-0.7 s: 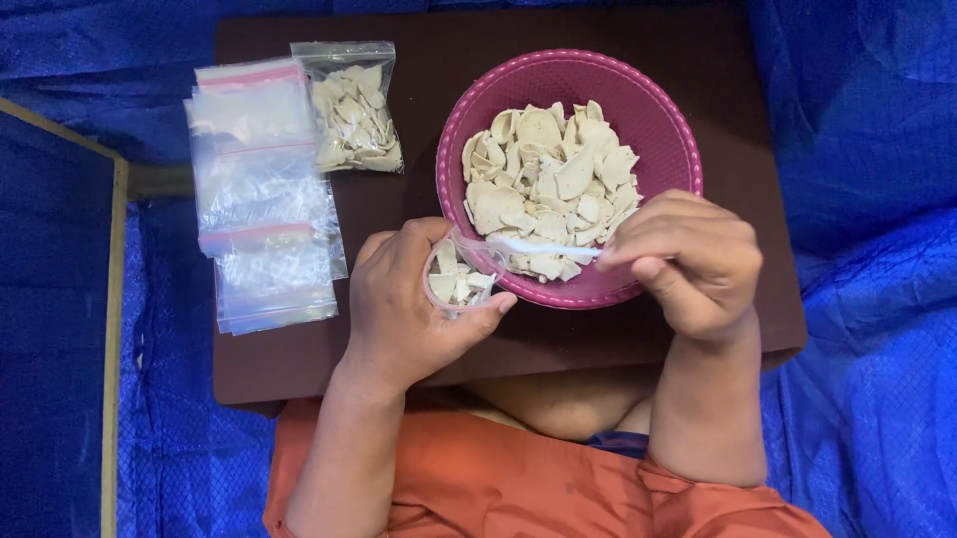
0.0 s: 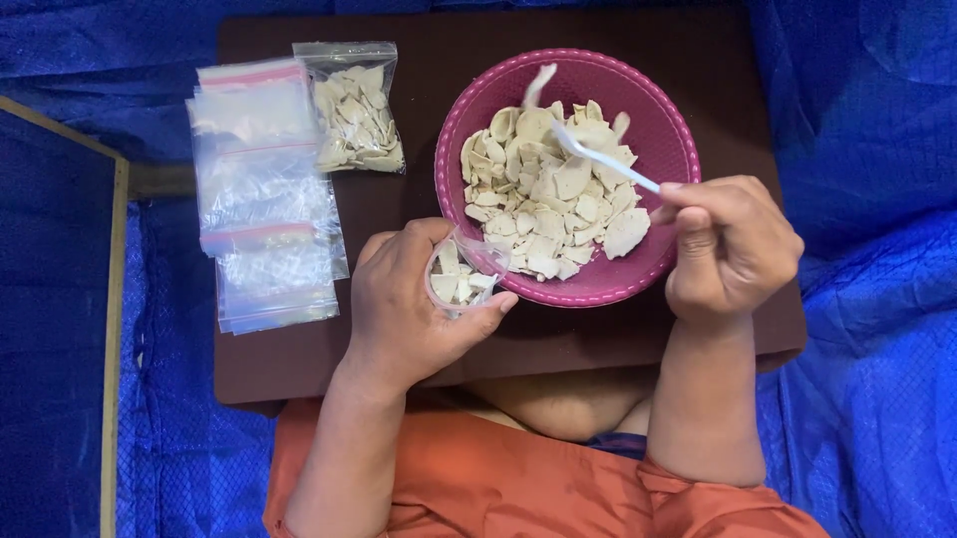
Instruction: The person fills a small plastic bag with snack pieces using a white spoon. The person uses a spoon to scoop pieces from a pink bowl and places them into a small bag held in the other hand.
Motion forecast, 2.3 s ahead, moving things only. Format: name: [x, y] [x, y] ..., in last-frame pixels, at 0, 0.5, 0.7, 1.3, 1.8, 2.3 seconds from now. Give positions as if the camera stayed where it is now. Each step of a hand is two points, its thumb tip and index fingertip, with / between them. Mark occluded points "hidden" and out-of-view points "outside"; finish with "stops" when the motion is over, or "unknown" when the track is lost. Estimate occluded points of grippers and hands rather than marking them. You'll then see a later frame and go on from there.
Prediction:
white plastic spoon: [613, 163] [569, 220] [574, 224] [577, 180] [566, 207] [563, 241]
left hand: [506, 300]/[457, 232] [505, 300]/[455, 233] [505, 302]/[457, 234] [507, 302]/[469, 228] [506, 305]/[468, 229] [506, 308]/[475, 242]
right hand: [674, 197]/[665, 187] [607, 233]/[601, 229] [617, 230]/[609, 236] [626, 210]/[610, 195] [611, 232]/[600, 225] [598, 269]/[595, 257]

